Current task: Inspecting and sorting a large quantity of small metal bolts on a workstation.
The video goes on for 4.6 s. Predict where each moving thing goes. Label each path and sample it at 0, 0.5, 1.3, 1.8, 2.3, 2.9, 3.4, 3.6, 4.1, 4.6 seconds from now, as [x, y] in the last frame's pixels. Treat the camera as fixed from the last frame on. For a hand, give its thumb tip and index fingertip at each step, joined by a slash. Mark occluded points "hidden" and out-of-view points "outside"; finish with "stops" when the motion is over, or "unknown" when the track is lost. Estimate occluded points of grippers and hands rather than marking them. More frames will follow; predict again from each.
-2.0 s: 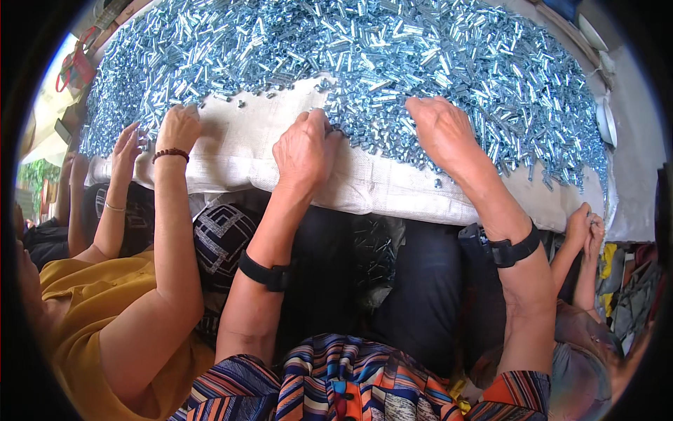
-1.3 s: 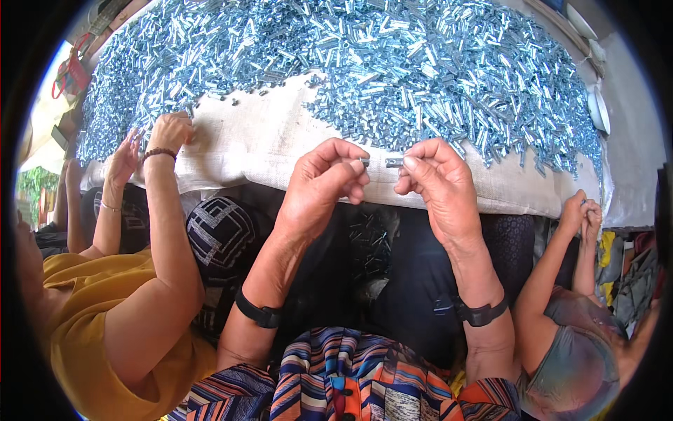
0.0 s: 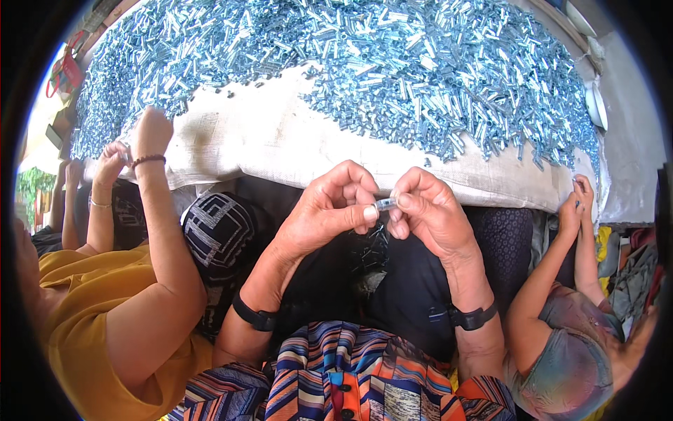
small metal sleeve: [385, 203] [384, 231] hidden hidden hidden hidden hidden hidden hidden hidden
small metal sleeve: hidden hidden hidden [393, 160] [392, 187] [396, 199] [393, 205] [392, 205] [394, 199] [388, 207]
left hand: [373, 208]/[370, 193] [378, 239]/[379, 215] [339, 132]/[334, 125] [358, 152]/[358, 150] [373, 177]/[377, 179] [381, 189]/[379, 194] [379, 196]/[376, 198] [378, 195]/[377, 197] [376, 187]/[378, 187] [377, 199]/[375, 200]
right hand: [405, 196]/[403, 199] [400, 219]/[398, 222] [408, 110]/[410, 107] [404, 167]/[399, 161] [410, 192]/[406, 186] [415, 203]/[412, 197] [411, 209]/[407, 203] [404, 213]/[401, 205] [403, 211]/[411, 204] [401, 216]/[405, 209]

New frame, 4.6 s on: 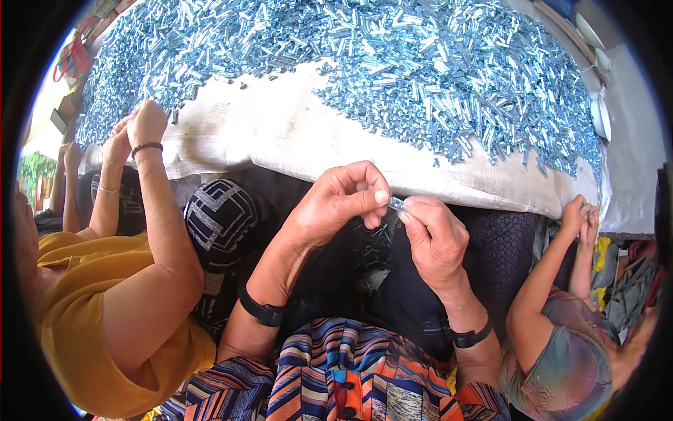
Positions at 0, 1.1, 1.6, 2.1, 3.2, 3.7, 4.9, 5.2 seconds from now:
small metal sleeve: hidden hidden [436, 107] [399, 159] [396, 183] [394, 187] hidden hidden
left hand: [387, 195]/[384, 197] [356, 135]/[352, 126] [354, 128]/[350, 123] [373, 157]/[379, 152] [378, 180]/[382, 176] [373, 184]/[378, 181] [365, 132]/[348, 129] [353, 127]/[345, 122]
right hand: [408, 213]/[413, 206] [432, 114]/[437, 104] [433, 115]/[435, 103] [412, 161]/[414, 157] [413, 187]/[415, 186] [414, 190]/[414, 189] [429, 137]/[439, 130] [449, 146]/[448, 130]

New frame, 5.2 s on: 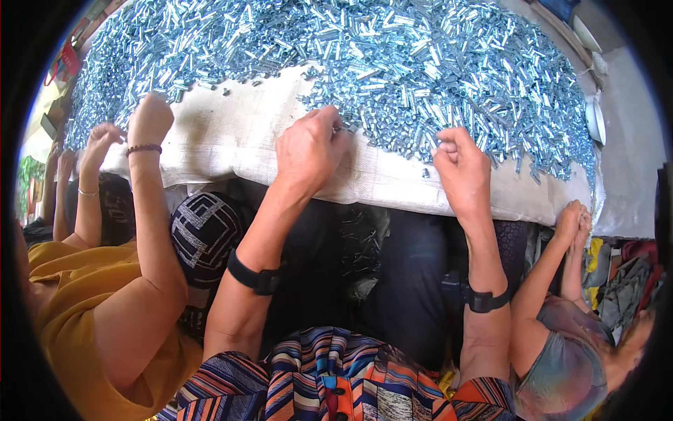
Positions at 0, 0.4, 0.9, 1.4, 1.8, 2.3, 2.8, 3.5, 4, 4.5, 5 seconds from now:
small metal sleeve: [442, 142] [389, 184] [384, 194] [382, 197] [382, 203] [392, 205] [391, 210] [397, 212] [394, 214] [396, 224] hidden
left hand: [341, 133]/[333, 128] [376, 182]/[386, 182] [367, 189]/[377, 186] [365, 190]/[372, 189] [369, 196]/[376, 194] [379, 195]/[392, 200] [377, 204]/[383, 206] [385, 214]/[390, 211] [378, 213]/[379, 207] [382, 220]/[382, 220] [358, 215]/[356, 211]
right hand: [442, 153]/[442, 137] [392, 200]/[386, 167] [396, 198]/[402, 193] [400, 199]/[403, 197] [395, 209]/[401, 209] [411, 207]/[412, 210] [405, 212]/[406, 215] [416, 213]/[414, 218] [416, 215]/[414, 220] [416, 225]/[414, 226] [394, 223]/[393, 213]

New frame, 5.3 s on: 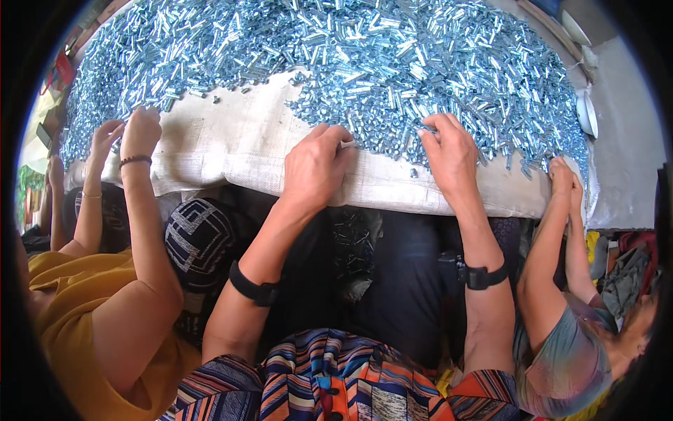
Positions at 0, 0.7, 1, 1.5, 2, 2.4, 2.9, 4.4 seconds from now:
small metal sleeve: hidden [416, 168] [399, 193] [395, 222] [378, 250] hidden hidden hidden
small metal nut: hidden [363, 161] [378, 194] hidden hidden hidden hidden hidden
small metal sleeve: hidden hidden hidden hidden hidden hidden [442, 155] [405, 222]
left hand: [348, 151]/[346, 145] [357, 164]/[358, 161] [371, 194]/[373, 189] [382, 224]/[378, 218] [375, 259]/[370, 245] [343, 187]/[338, 185] [370, 148]/[359, 139] [390, 224]/[390, 218]
right hand: [426, 132]/[430, 125] [421, 172]/[414, 158] [415, 191]/[414, 193] [415, 218]/[414, 220] [393, 243]/[391, 252] [444, 166]/[447, 162] [433, 159]/[443, 149] [430, 215]/[426, 216]

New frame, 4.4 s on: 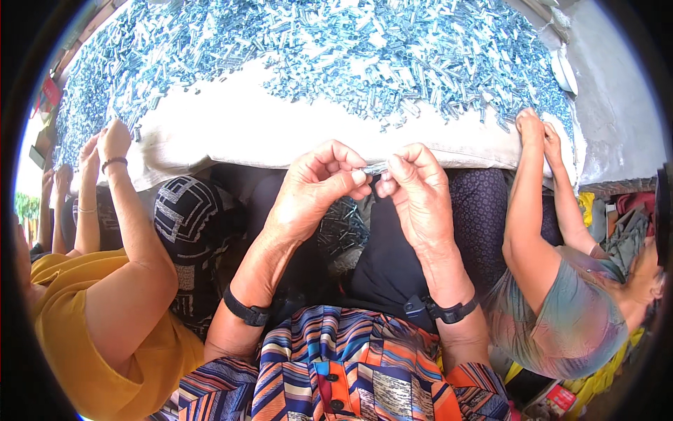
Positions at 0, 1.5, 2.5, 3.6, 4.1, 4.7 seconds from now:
small metal sleeve: hidden hidden [406, 137] [377, 181] hidden hidden
left hand: [360, 171]/[360, 167] [341, 207]/[335, 204] [365, 139]/[368, 135] [365, 178]/[363, 177] [350, 163]/[345, 160] [383, 125]/[381, 117]
right hand: [398, 160]/[396, 162] [385, 175]/[385, 175] [418, 145]/[419, 143] [394, 175]/[392, 183] [419, 134]/[423, 131] [426, 120]/[429, 120]

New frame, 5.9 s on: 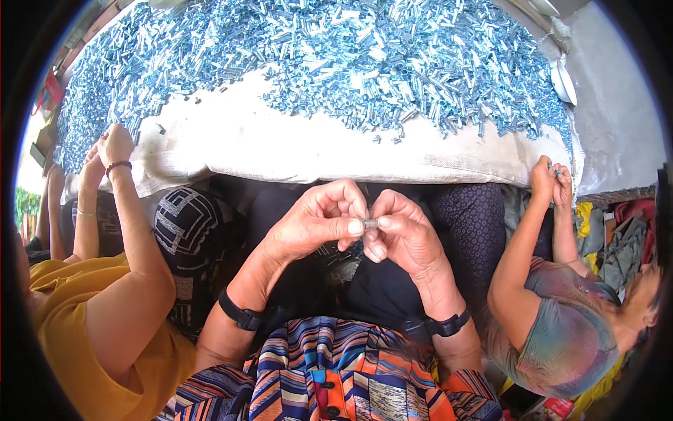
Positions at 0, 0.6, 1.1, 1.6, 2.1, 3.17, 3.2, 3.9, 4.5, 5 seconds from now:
small metal sleeve: hidden hidden [411, 144] [383, 175] [377, 183] hidden hidden hidden hidden hidden
small metal sleeve: hidden hidden hidden hidden hidden hidden hidden [407, 141] [391, 164] [365, 171]
small metal nut: hidden hidden hidden hidden hidden hidden hidden hidden [333, 131] [339, 166]
left hand: [361, 225]/[362, 217] [378, 145]/[361, 140] [358, 144]/[358, 139] [362, 165]/[374, 167] [359, 173]/[358, 178] [333, 149]/[326, 145] [331, 140]/[325, 135] [346, 133]/[334, 126] [332, 136]/[335, 137] [332, 168]/[344, 159]
right hand: [388, 217]/[382, 219] [410, 122]/[403, 111] [417, 142]/[416, 133] [402, 177]/[400, 172] [395, 185]/[394, 183] [401, 95]/[400, 84] [398, 92]/[395, 79] [415, 145]/[417, 137] [405, 161]/[402, 158] [382, 170]/[380, 166]

